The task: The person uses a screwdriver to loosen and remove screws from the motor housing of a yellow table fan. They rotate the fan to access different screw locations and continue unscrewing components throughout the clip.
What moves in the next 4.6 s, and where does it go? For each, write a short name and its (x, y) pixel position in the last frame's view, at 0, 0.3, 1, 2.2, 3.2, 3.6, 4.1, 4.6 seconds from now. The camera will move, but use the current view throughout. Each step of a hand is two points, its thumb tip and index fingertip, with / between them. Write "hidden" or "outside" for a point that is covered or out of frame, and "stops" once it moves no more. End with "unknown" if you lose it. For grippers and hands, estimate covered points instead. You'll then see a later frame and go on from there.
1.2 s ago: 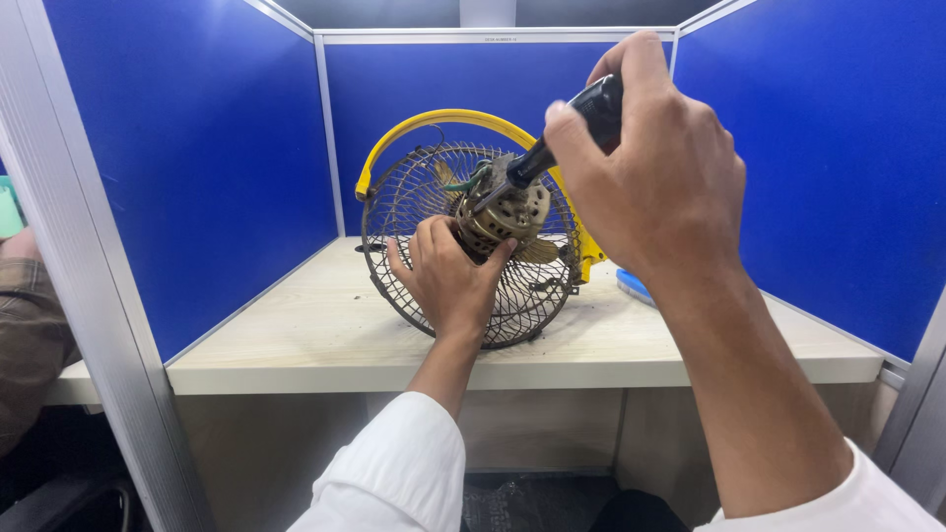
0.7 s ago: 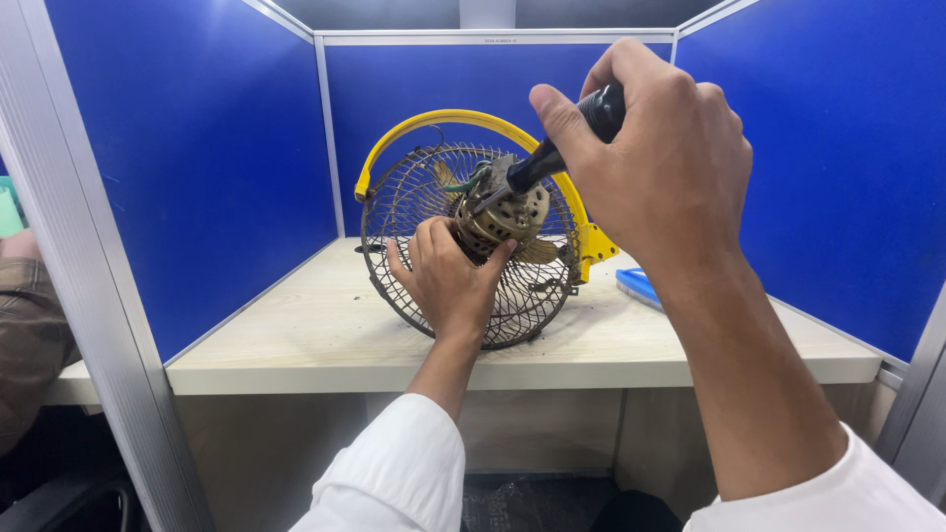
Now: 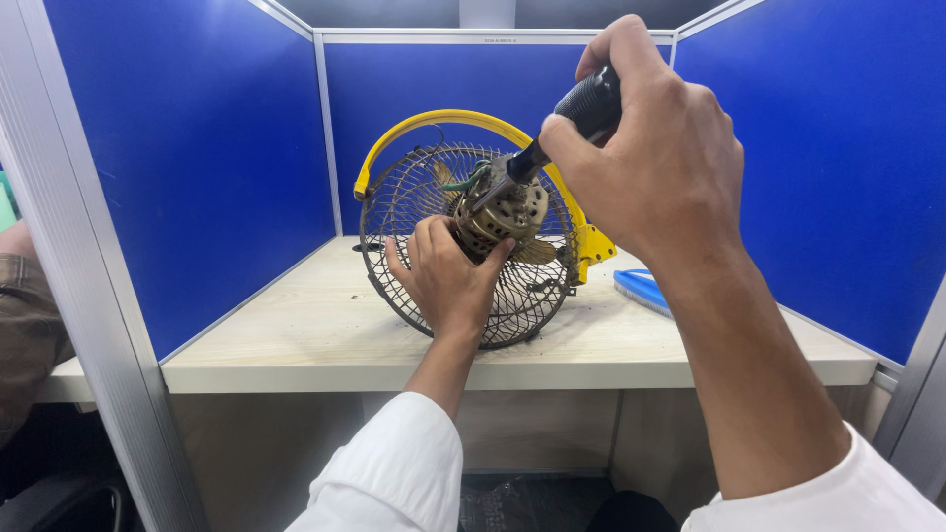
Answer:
yellow table fan: (475, 229) (477, 229) (478, 233) (465, 259) stops
black-handled screwdriver: (542, 148) (552, 154) (557, 153) (633, 213) (582, 317) (592, 310) (700, 279) (705, 280)
small screw: hidden hidden hidden hidden (486, 344) (528, 340) (581, 333) (636, 327)
left hand: (518, 244)/(460, 228) (519, 244)/(463, 228) (517, 240)/(461, 229) (436, 231)/(428, 240) (421, 305)/(413, 303) (534, 342)/(531, 338) (603, 325)/(603, 320) (618, 324)/(622, 316)
right hand: (551, 117)/(589, 82) (566, 116)/(596, 89) (580, 127)/(601, 89) (688, 148)/(712, 143) (626, 285)/(632, 293) (641, 281)/(645, 288) (764, 280)/(771, 291) (769, 281)/(779, 292)

